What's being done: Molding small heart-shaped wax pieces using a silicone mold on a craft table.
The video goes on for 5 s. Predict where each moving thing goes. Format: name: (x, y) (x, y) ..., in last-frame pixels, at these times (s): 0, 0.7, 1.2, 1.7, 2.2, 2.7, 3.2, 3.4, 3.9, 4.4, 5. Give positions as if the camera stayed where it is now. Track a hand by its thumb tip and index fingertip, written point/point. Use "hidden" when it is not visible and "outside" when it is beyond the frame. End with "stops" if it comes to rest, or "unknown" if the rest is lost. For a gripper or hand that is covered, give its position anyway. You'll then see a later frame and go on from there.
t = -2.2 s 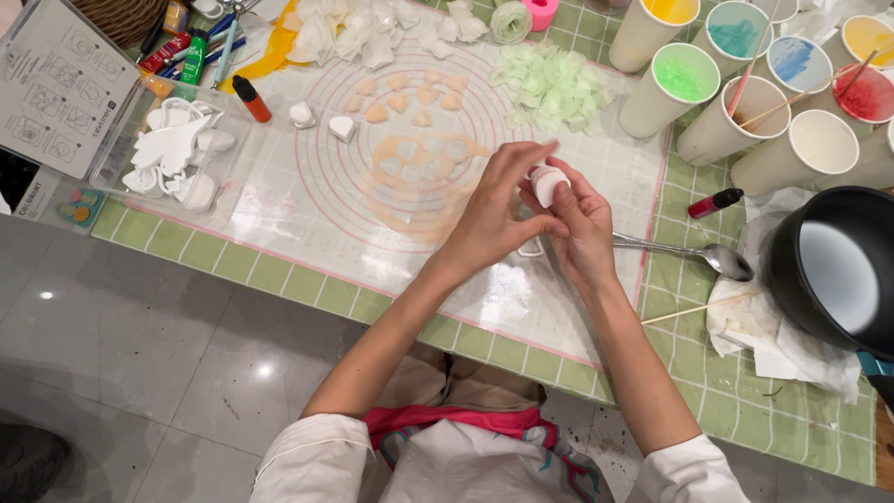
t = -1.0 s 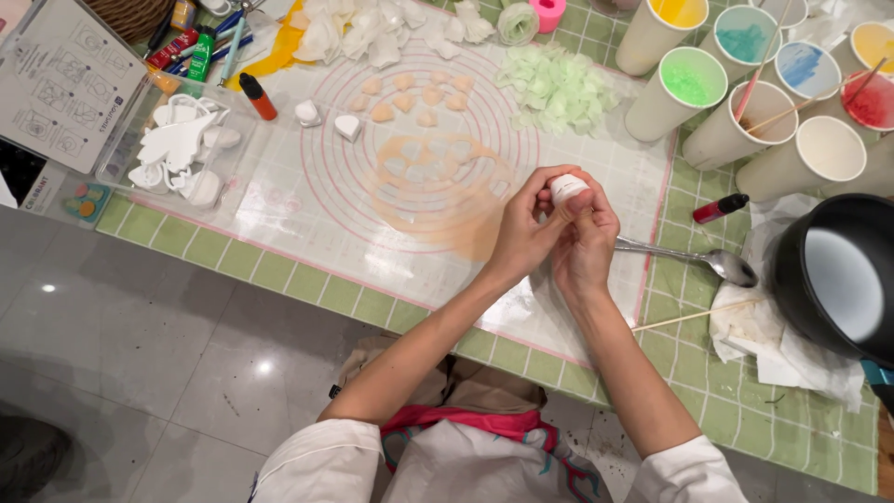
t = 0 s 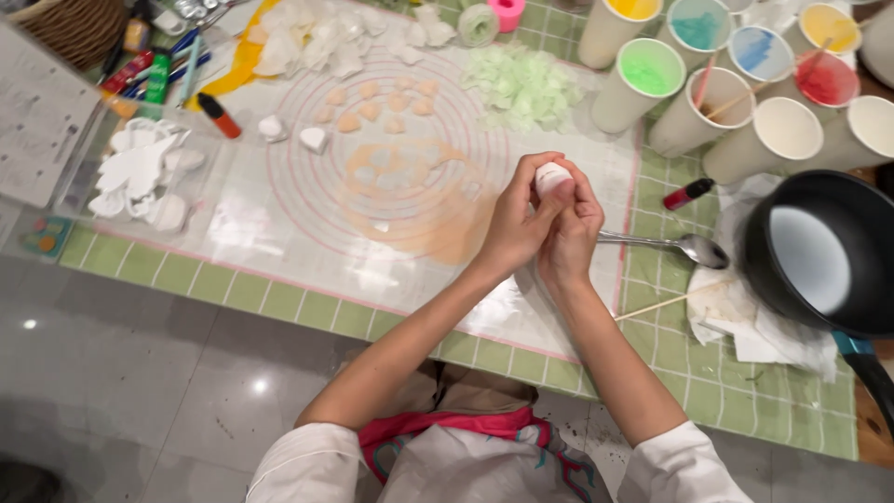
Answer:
white silicone mold half with cavity: (552, 182) (541, 162) (541, 170) (566, 165) (568, 168) (571, 165) (561, 209) (561, 210) (566, 209) (558, 205) (566, 202)
white silicone mold top half: (552, 173) (544, 155) (540, 160) (533, 178) (525, 197) stops
peach heart-shaped wax piece: hidden hidden hidden (568, 164) (569, 165) (558, 153) (525, 162) (525, 167) (532, 168) (483, 149) (377, 122)
left hand: (562, 181)/(559, 158) (550, 159)/(547, 134) (545, 167)/(543, 143) (526, 178)/(522, 169) (541, 147)/(558, 139) (549, 145)/(550, 140) (518, 162)/(521, 129) (518, 168)/(522, 135) (525, 166)/(531, 132) (480, 145)/(479, 137) (292, 87)/(295, 76)
right hand: (567, 179)/(558, 161) (576, 166)/(544, 142) (561, 171)/(546, 145) (593, 163)/(565, 149) (595, 164)/(569, 158) (595, 159)/(575, 144) (529, 189)/(534, 170) (531, 189)/(534, 175) (536, 183)/(540, 173) (527, 190)/(537, 164) (540, 180)/(539, 172)

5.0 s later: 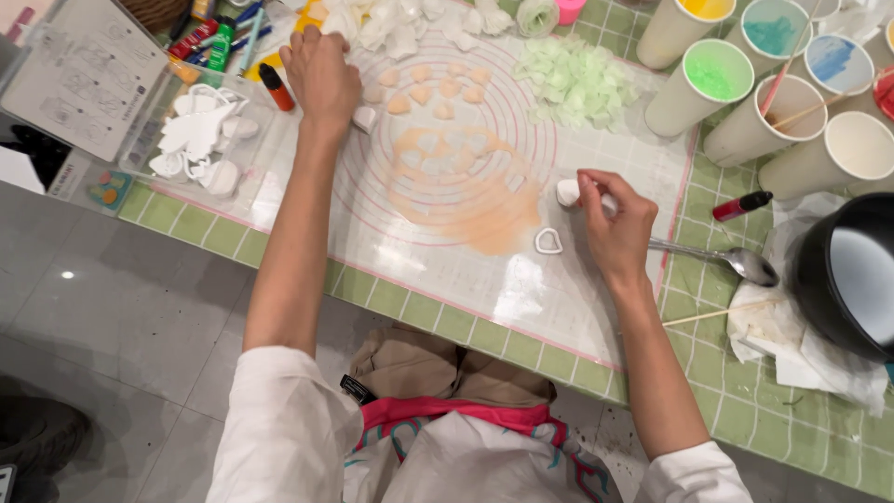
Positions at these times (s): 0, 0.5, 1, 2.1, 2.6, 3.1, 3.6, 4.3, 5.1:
white silicone mold half with cavity: (609, 203) (627, 200) (579, 211) hidden hidden hidden hidden hidden hidden
white heart-shaped outline cutter: (549, 242) (553, 247) (479, 183) (490, 193) (490, 195) (489, 194) (494, 187) (497, 195) (491, 197)
peach heart-shaped wax piece: (426, 107) (352, 82) stops
left hand: (344, 67)/(348, 57) (547, 263)/(561, 243) (478, 194)/(487, 155) (479, 202)/(484, 190) (479, 198)/(487, 185) (478, 192)/(486, 181) (498, 202)/(493, 176) (495, 207)/(505, 183) (491, 207)/(487, 200)
right hand: (584, 179)/(584, 170) (603, 173)/(599, 166) (551, 194)/(545, 180) (496, 208)/(499, 189) (494, 205)/(500, 193) (494, 203)/(499, 194) (499, 217)/(506, 172) (498, 223)/(505, 177) (503, 234)/(514, 192)

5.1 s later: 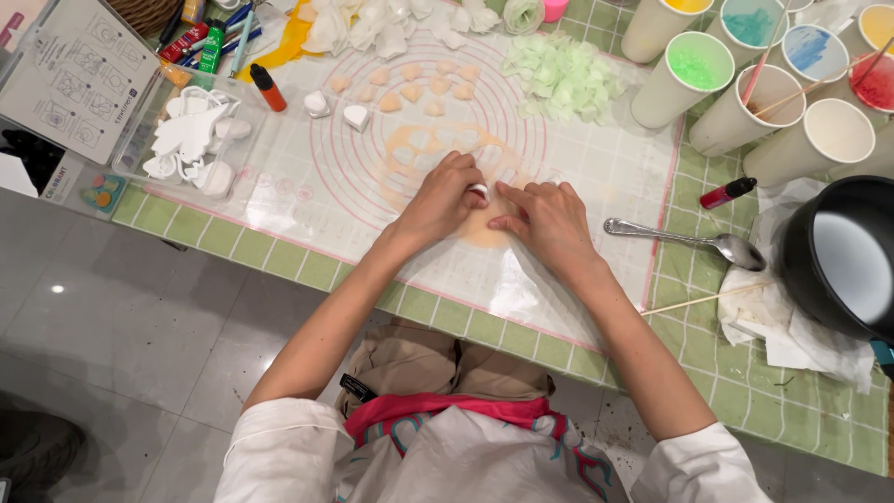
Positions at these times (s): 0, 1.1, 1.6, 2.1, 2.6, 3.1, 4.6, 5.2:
white silicone mold half with cavity: hidden hidden hidden (562, 213) (582, 207) (542, 209) (613, 164) (578, 169)
white silicone mold top half: hidden (551, 180) (551, 180) (551, 180) hidden hidden (553, 185) (580, 160)
white heart-shaped outline cutter: (478, 193) (507, 188) (508, 188) (507, 193) (533, 244) stops
peach heart-shaped wax piece: hidden (507, 191) (507, 191) (513, 198) (538, 183) (528, 185) (614, 163) hidden
left hand: (479, 202)/(474, 196) (514, 189)/(515, 183) (511, 188)/(510, 182) (507, 187)/(511, 182) (528, 231)/(531, 214) (518, 181)/(515, 184) (555, 205)/(559, 172) (591, 181)/(571, 148)
right hand: (491, 228)/(500, 187) (519, 203)/(517, 179) (516, 207)/(519, 176) (525, 200)/(520, 188) (547, 188)/(545, 178) (559, 191)/(537, 174) (638, 162)/(616, 146) (595, 174)/(587, 141)

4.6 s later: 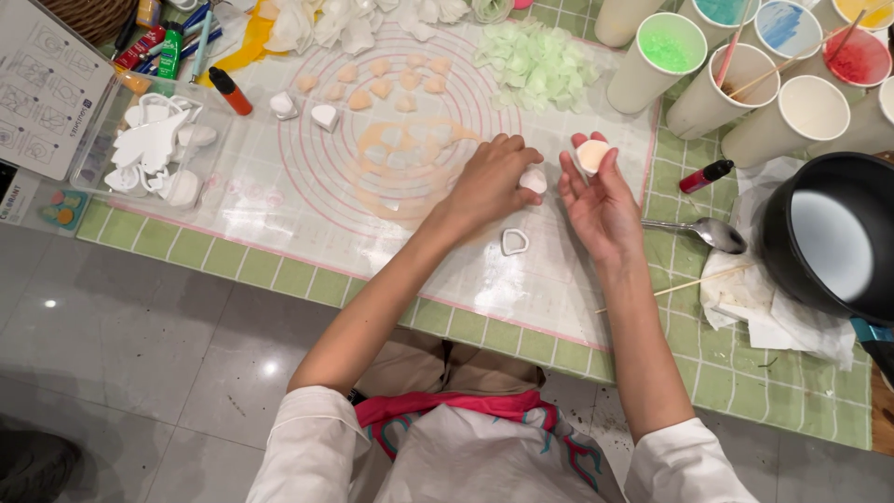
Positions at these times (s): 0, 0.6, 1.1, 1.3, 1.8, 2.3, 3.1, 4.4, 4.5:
white silicone mold half with cavity: (592, 156) (557, 163) (561, 165) (566, 161) (559, 175) (562, 180) (559, 175) (583, 160) (583, 162)
white silicone mold top half: (532, 180) (557, 155) (563, 159) (570, 166) (559, 168) (562, 174) (561, 166) (528, 188) (540, 211)
left hand: (536, 200)/(538, 167) (569, 176)/(547, 143) (565, 187)/(550, 149) (577, 202)/(561, 124) (571, 176)/(565, 160) (571, 178)/(565, 168) (568, 187)/(561, 150) (531, 167)/(521, 172) (543, 193)/(532, 188)
right hand: (616, 154)/(595, 138) (573, 167)/(565, 134) (586, 163)/(563, 138) (585, 165)/(568, 139) (572, 178)/(561, 158) (583, 177)/(560, 167) (569, 182)/(569, 152) (598, 168)/(587, 136) (602, 167)/(585, 139)

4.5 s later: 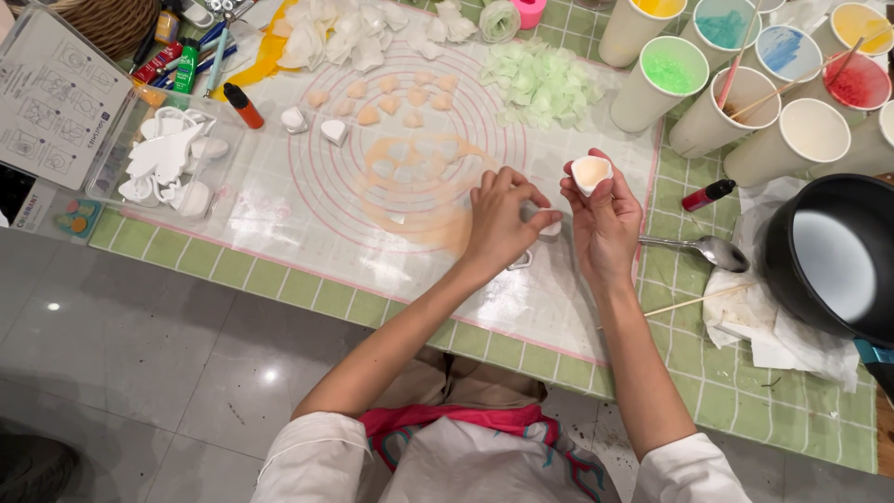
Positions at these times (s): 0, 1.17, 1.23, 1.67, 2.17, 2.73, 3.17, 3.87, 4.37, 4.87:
white silicone mold half with cavity: (591, 175) (570, 221) (572, 224) (578, 223) (570, 223) (561, 223) (572, 213) (575, 214) hidden hidden
white heart-shaped outline cutter: (520, 260) (520, 260) (520, 260) (520, 260) (520, 260) (520, 260) (520, 260) (451, 219) (425, 225) (431, 227)
peach heart-shaped wax piece: (592, 172) (543, 179) (544, 180) (548, 181) (555, 182) (440, 130) (423, 127) (396, 121) stops
left hand: (551, 205)/(540, 200) (541, 171)/(528, 178) (542, 173)/(528, 180) (544, 177)/(530, 183) (548, 182)/(539, 186) (438, 125)/(435, 123) (394, 115)/(388, 105) (471, 237)/(451, 208) (447, 240)/(427, 213) (442, 247)/(433, 215)
right hand: (609, 179)/(593, 152) (542, 203)/(552, 188) (542, 205)/(550, 190) (548, 198)/(559, 189) (548, 196)/(555, 192) (531, 204)/(537, 187) (546, 191)/(546, 183) (548, 193)/(548, 182) (454, 233)/(447, 212) (449, 239)/(447, 217)

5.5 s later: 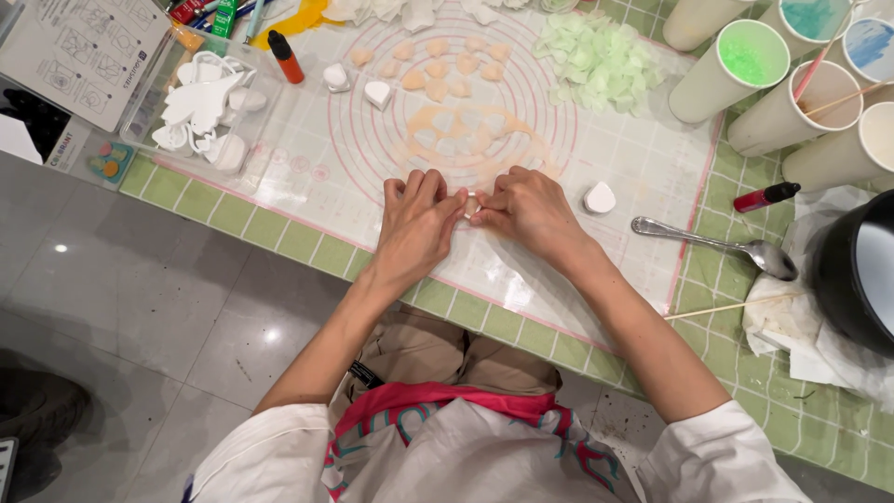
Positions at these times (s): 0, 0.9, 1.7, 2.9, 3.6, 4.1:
white heart-shaped outline cutter: (471, 205) (470, 205) (469, 207) (479, 212) (481, 221) (476, 219)
left hand: (459, 215)/(466, 195) (460, 218)/(465, 190) (476, 224)/(470, 192) (465, 225)/(485, 205) (461, 229)/(491, 209) (465, 223)/(490, 201)
right hand: (474, 224)/(482, 209) (472, 220)/(483, 211) (488, 230)/(490, 189) (483, 229)/(489, 199) (484, 228)/(498, 210) (484, 230)/(491, 200)

